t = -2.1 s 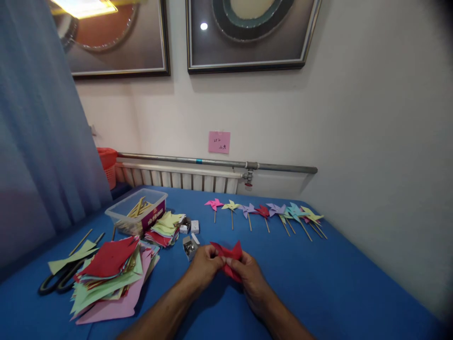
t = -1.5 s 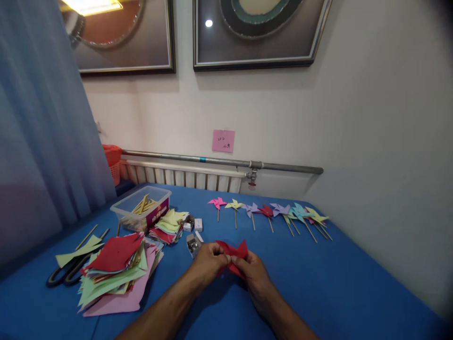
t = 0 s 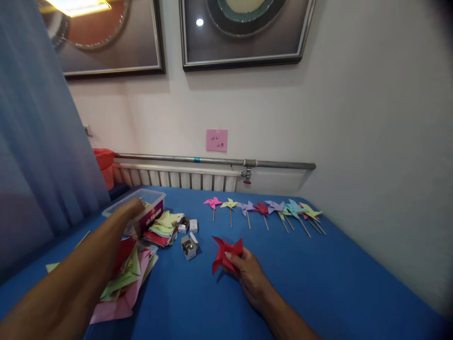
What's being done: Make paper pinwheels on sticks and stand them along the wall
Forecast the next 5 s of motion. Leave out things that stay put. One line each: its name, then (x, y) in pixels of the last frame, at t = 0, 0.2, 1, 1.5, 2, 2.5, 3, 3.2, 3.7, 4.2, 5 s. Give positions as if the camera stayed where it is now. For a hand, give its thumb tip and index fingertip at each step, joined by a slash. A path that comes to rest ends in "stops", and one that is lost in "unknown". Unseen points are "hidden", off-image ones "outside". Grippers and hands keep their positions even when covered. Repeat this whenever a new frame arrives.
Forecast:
thin wooden stick: hidden hidden hidden (198, 236) (210, 256) (199, 243) (209, 248) (211, 251) (212, 250) (216, 257) hidden

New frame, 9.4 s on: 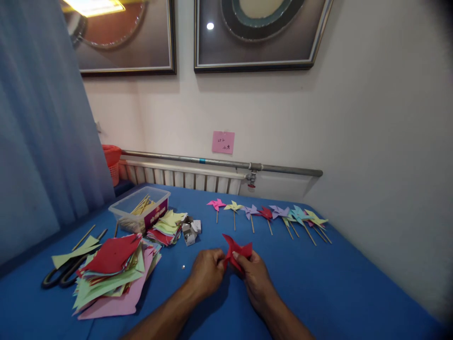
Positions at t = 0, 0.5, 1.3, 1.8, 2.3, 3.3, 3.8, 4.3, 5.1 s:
red paper pinwheel: (236, 252) (238, 250) (235, 243) (235, 244) (238, 248) stops
thin wooden stick: hidden (221, 260) (218, 270) (218, 271) (219, 274) (225, 265) stops
left hand: (222, 260)/(223, 270) (221, 263)/(222, 268) (223, 263)/(221, 265) (225, 265)/(222, 266) (225, 271)/(224, 272) (225, 268)/(225, 271) (225, 267)/(225, 271) (223, 266)/(225, 271) (221, 266)/(225, 270)
right hand: (232, 251)/(234, 248) (234, 248)/(238, 247) (243, 241)/(241, 243) (237, 244)/(238, 248) stops

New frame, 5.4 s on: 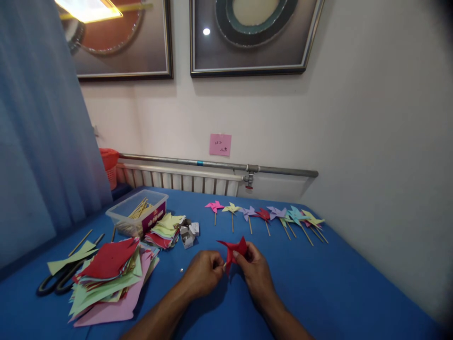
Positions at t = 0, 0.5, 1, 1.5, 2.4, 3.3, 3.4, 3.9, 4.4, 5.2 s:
thin wooden stick: (224, 266) (223, 266) (219, 256) (218, 254) (213, 252) (211, 245) (214, 250) (216, 252) (220, 258) hidden
left hand: (220, 268)/(223, 272) (219, 268)/(222, 272) (216, 260)/(218, 265) (215, 256)/(216, 261) (216, 248)/(217, 245) (211, 245)/(217, 244) (214, 249)/(220, 250) (215, 253)/(220, 258) (222, 258)/(226, 266) (223, 259)/(226, 266)

